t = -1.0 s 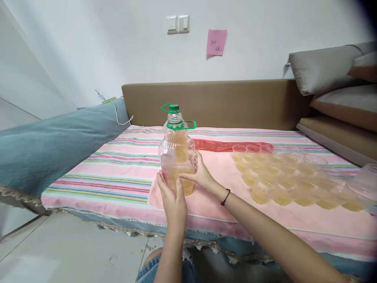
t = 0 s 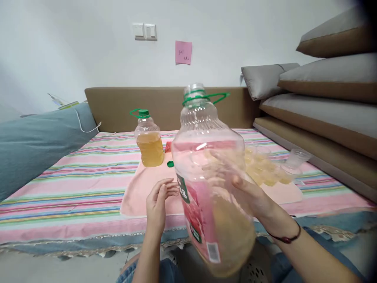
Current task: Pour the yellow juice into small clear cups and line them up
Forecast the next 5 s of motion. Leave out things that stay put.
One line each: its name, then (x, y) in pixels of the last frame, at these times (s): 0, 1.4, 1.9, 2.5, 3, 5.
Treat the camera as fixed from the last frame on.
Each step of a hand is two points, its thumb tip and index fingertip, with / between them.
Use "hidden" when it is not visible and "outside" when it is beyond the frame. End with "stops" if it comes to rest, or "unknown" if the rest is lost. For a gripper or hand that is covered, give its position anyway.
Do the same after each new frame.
large uncapped clear juice bottle with green handle: (212, 185) (284, 221) (277, 215) (275, 213) (274, 212) (266, 209)
left hand: (164, 183)/(170, 180) (261, 233)/(259, 212) (258, 230)/(259, 213) (251, 223)/(259, 213) (248, 220)/(258, 211) (246, 219)/(257, 211)
right hand: (230, 175)/(211, 154) (281, 202)/(263, 181) (272, 196)/(257, 183) (267, 193)/(255, 181) (268, 191)/(255, 180) unknown

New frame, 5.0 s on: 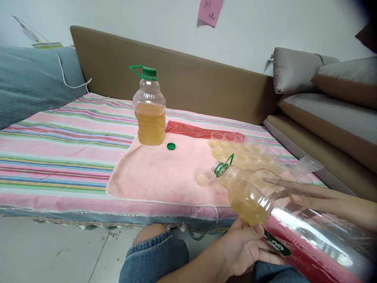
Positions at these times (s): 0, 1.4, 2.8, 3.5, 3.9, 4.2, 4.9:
large uncapped clear juice bottle with green handle: (293, 224) (292, 224) (284, 220) (192, 149) (153, 142) (147, 146) (144, 143)
left hand: (262, 229)/(271, 219) (262, 228)/(271, 219) (263, 252)/(254, 197) (142, 168)/(148, 159) (130, 168)/(121, 157) (133, 167)/(120, 156) (192, 189)/(200, 185)

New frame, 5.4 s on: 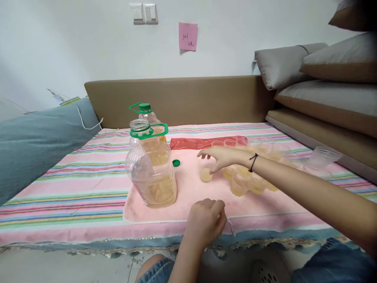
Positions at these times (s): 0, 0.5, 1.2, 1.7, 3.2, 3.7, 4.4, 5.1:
small clear plastic cup: (206, 170) (200, 149) stops
small clear plastic cup: hidden hidden hidden hidden (329, 137) (272, 129) (211, 183) (209, 186)
left hand: (219, 209)/(223, 211) (224, 207)/(224, 211) (226, 205)/(225, 208) (224, 198)/(225, 201) (226, 190)/(225, 192) (225, 195)/(227, 192) (201, 201)/(204, 189) (200, 202)/(202, 186)
right hand: (211, 173)/(198, 158) (201, 151)/(193, 139) (205, 142)/(197, 126) (299, 126)/(296, 116) (327, 139)/(318, 130) (283, 131)/(270, 104) (216, 193)/(198, 166) (209, 191)/(195, 164)

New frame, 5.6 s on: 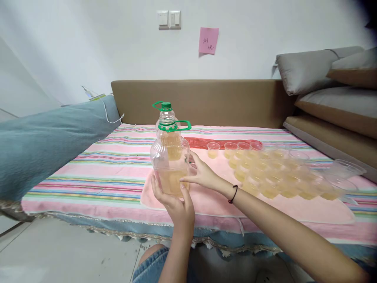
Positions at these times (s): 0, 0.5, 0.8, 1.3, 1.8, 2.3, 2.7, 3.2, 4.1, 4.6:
large uncapped clear juice bottle with green handle: (171, 161) (169, 163) (175, 162) (235, 188) (309, 234) (330, 244) (337, 247) (331, 240) (323, 228) (320, 226)
left hand: (181, 186)/(156, 178) (174, 184)/(148, 178) (166, 184)/(152, 174) (208, 196)/(214, 178) (285, 256)/(276, 209) (303, 264)/(288, 212) (304, 265)/(298, 224) (300, 256)/(301, 225) (293, 241)/(304, 224) (289, 238)/(303, 221)
right hand: (179, 181)/(184, 147) (166, 181)/(185, 147) (173, 176)/(191, 148) (252, 194)/(246, 159) (334, 229)/(305, 194) (343, 238)/(316, 199) (341, 233)/(316, 190) (327, 220)/(300, 184) (315, 206)/(293, 178) (310, 200)/(290, 173)

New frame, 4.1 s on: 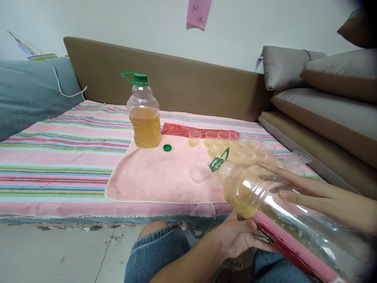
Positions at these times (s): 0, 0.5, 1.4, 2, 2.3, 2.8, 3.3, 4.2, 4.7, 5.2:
left hand: (259, 228)/(267, 209) (256, 225)/(267, 207) (254, 223)/(267, 207) stops
right hand: (279, 193)/(264, 167) (277, 189)/(261, 164) (273, 188)/(258, 163) (273, 188)/(259, 163) stops

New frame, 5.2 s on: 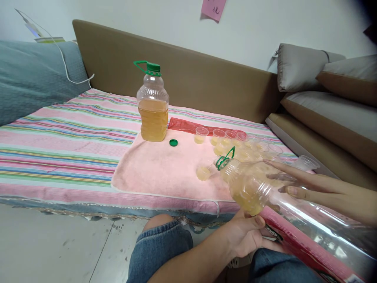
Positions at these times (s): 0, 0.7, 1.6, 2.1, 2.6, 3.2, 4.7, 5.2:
large uncapped clear juice bottle with green handle: (292, 213) (292, 212) (252, 211) (199, 184) (158, 137) (155, 139) stops
small clear plastic cup: (204, 170) (204, 170) (204, 170) (204, 170) (204, 170) (204, 170) (200, 143) (200, 143)
left hand: (266, 223)/(275, 207) (263, 221)/(270, 205) (228, 223)/(232, 172) (175, 198)/(178, 157) (134, 159)/(136, 147) (143, 168)/(126, 156) (210, 182)/(201, 164) (209, 182)/(202, 164)

